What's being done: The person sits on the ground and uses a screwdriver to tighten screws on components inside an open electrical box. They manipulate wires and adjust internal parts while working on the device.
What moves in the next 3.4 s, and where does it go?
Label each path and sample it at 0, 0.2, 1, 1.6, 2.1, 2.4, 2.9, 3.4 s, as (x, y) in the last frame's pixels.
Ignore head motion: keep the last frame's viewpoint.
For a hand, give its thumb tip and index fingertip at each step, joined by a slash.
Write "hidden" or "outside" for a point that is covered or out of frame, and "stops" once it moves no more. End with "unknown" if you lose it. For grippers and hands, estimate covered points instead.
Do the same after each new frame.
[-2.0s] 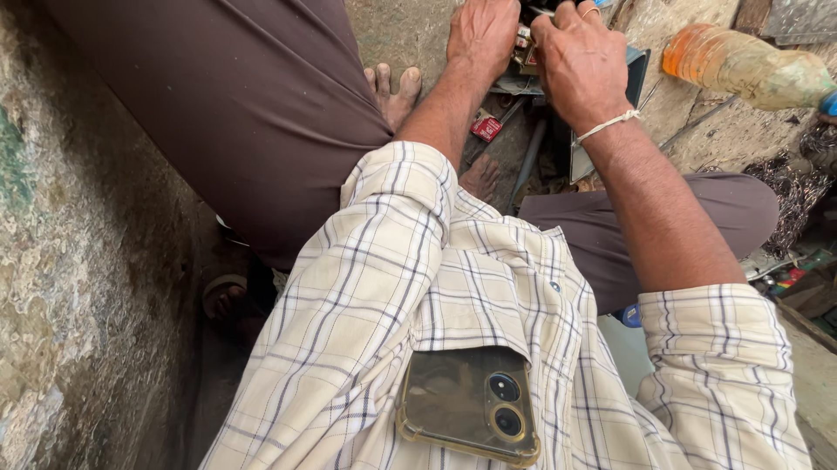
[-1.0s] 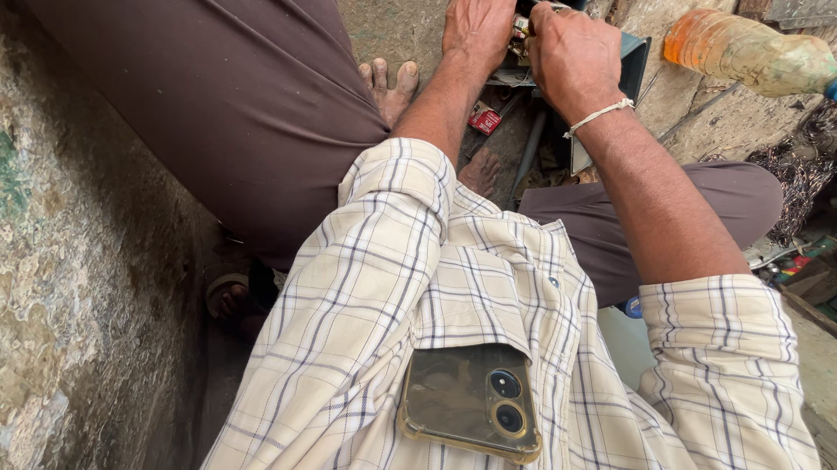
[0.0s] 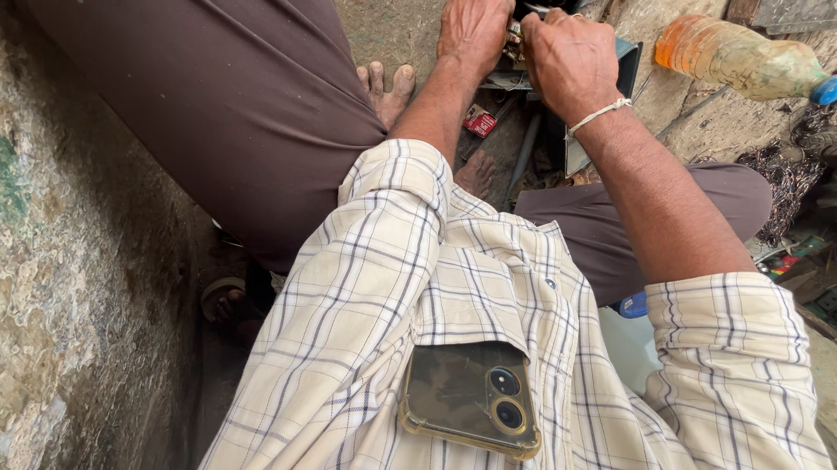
yellow-handled screwdriver: (538, 9) (539, 8) (517, 30) (503, 45) (475, 51) (472, 52) (482, 57) hidden
open electrical box base with contactor: (514, 42) (511, 39) (522, 37) (535, 37) (523, 37) (529, 34) stops
left hand: (490, 13)/(498, 9) (498, 22)/(497, 16) (496, 17)/(501, 9) outside outside outside (514, 9)/outside outside
right hand: (529, 38)/(539, 34) (524, 37)/(537, 36) (540, 42)/(557, 35) (506, 67)/(529, 7) (483, 78)/(522, 6) (478, 75)/(518, 4) (488, 72)/(524, 11) (484, 68)/(519, 13)

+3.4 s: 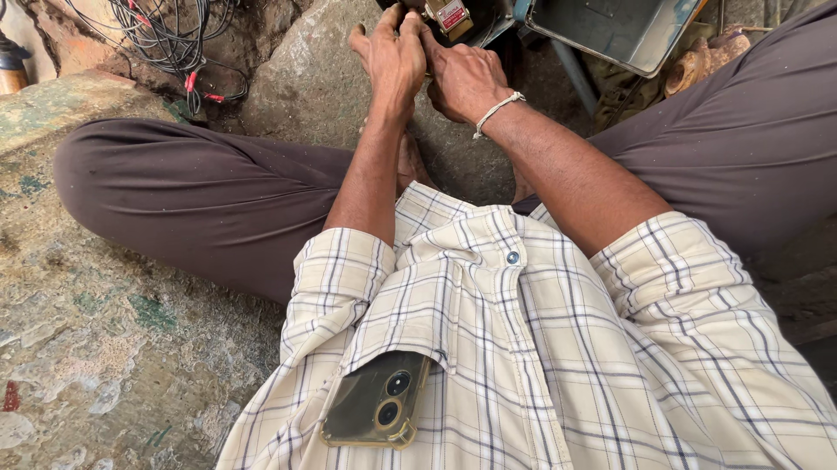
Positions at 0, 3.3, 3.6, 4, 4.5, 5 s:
yellow-handled screwdriver: hidden hidden hidden (548, 8) (598, 47) (674, 105)
open electrical box base with contactor: (451, 13) (427, 34) (437, 48) (431, 82) (423, 110) (293, 198)
blue-grey metal box cover with push buttons: (608, 20) (608, 20) (608, 20) (601, 17) (583, 1) (543, 61)
left hand: (409, 13)/outside (362, 30)/(329, 6) (372, 38)/(325, 13) outside/(350, 9) outside outside

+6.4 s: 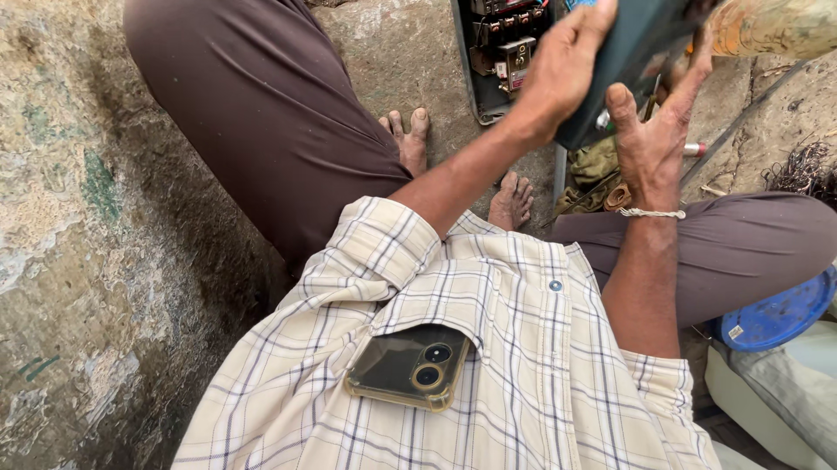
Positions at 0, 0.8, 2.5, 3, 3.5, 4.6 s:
yellow-handled screwdriver: hidden (679, 159) (761, 114) (773, 110) (748, 99) (733, 99)
blue-grey metal box cover with push buttons: (634, 55) (692, 68) (728, 66) (730, 76) (691, 75) (674, 86)
left hand: (601, 3)/(617, 31) (634, 14)/(660, 36) outside unknown
right hand: (616, 105)/(708, 36) (685, 110)/(779, 52) (691, 117)/(826, 60) (690, 109)/(829, 62) (667, 118)/(817, 69) (664, 119)/(766, 61)

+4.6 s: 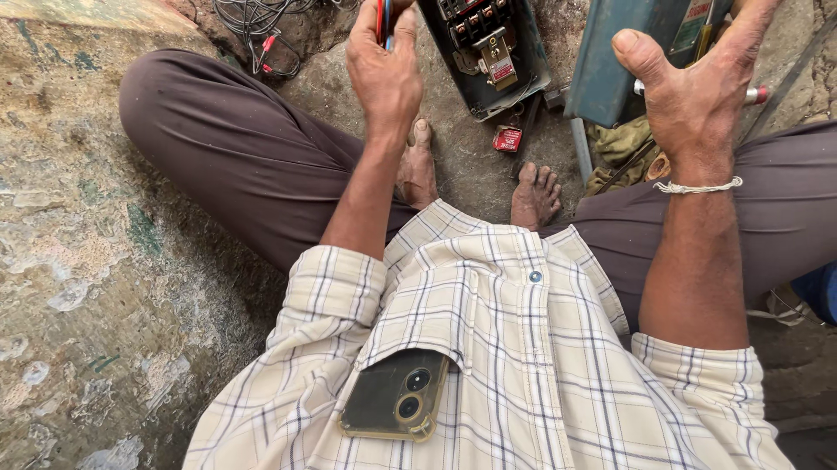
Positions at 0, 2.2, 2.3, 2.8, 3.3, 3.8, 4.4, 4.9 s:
yellow-handled screwdriver: (706, 39) (663, 95) (658, 96) hidden hidden hidden hidden (579, 126)
blue-grey metal box cover with push buttons: (641, 42) (640, 19) (628, 24) (691, 33) (682, 47) (615, 60) (544, 70) (517, 75)
red and blue wires: (385, 23) hidden (357, 20) (368, 75) (510, 87) (473, 73) (443, 62) (448, 63)
right hand: (632, 81)/outside (664, 33)/outside (660, 34)/outside (784, 37)/outside (808, 37)/outside (712, 49)/(656, 13) (618, 47)/(572, 48) (584, 43)/(570, 63)

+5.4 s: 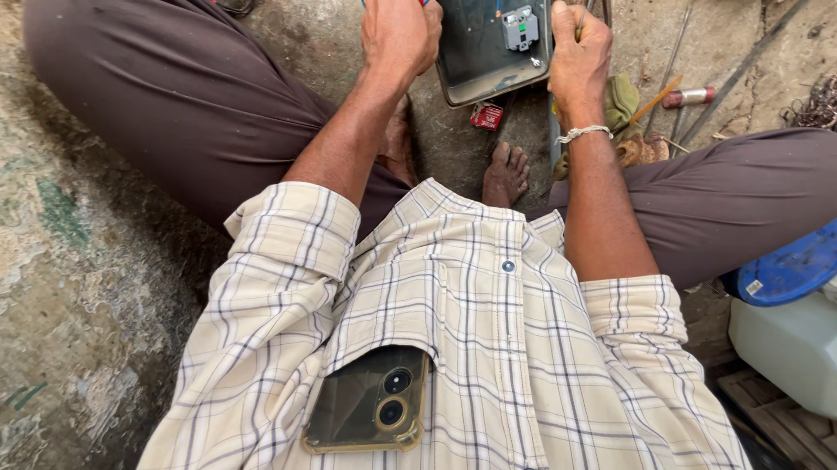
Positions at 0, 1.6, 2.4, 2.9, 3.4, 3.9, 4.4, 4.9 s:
yellow-handled screwdriver: (578, 31) hidden (587, 40) (593, 38) (568, 34) (549, 31) (587, 27) (496, 117)
blue-grey metal box cover with push buttons: (494, 37) (510, 55) (516, 57) (508, 50) (508, 50) (475, 41) (489, 32) (516, 19)
red and blue wires: (421, 4) hidden (406, 32) (406, 31) (423, 28) (421, 75) (425, 70) (394, 45)
right hand: (562, 4)/(551, 39) (548, 21)/(556, 20) (550, 20)/(547, 34) (551, 15)/(549, 33) (566, 4)/(583, 23) (532, 28)/(552, 12) (561, 16)/outside (487, 44)/(513, 47)

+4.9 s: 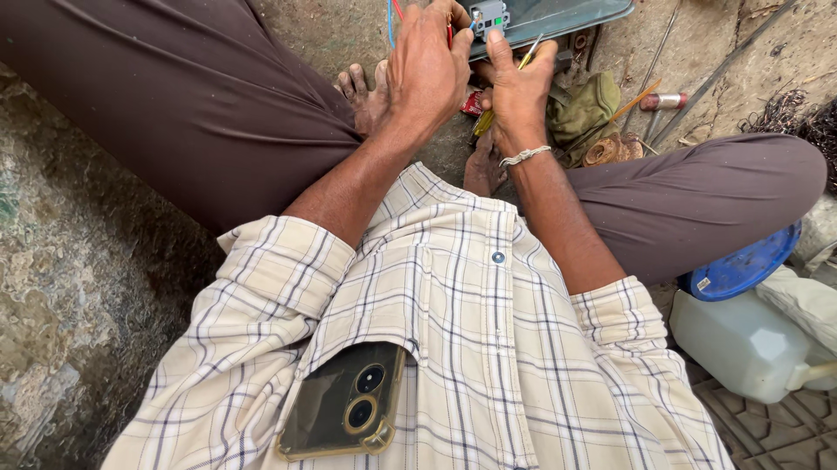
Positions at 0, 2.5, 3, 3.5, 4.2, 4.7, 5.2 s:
yellow-handled screwdriver: (494, 110) (521, 57) (513, 58) (514, 56) (509, 71) (496, 54) (488, 52)
blue-grey metal box cover with push buttons: (549, 10) hidden (540, 36) (534, 31) (533, 36) (532, 36) (522, 27)
red and blue wires: (395, 16) hidden hidden hidden (411, 39) stops
right hand: (495, 30)/(519, 36) (519, 65)/(526, 51) (505, 62)/(514, 53) (504, 60)/(513, 46) (503, 79)/(509, 59) (506, 81)/(508, 69) (507, 77)/(511, 72)

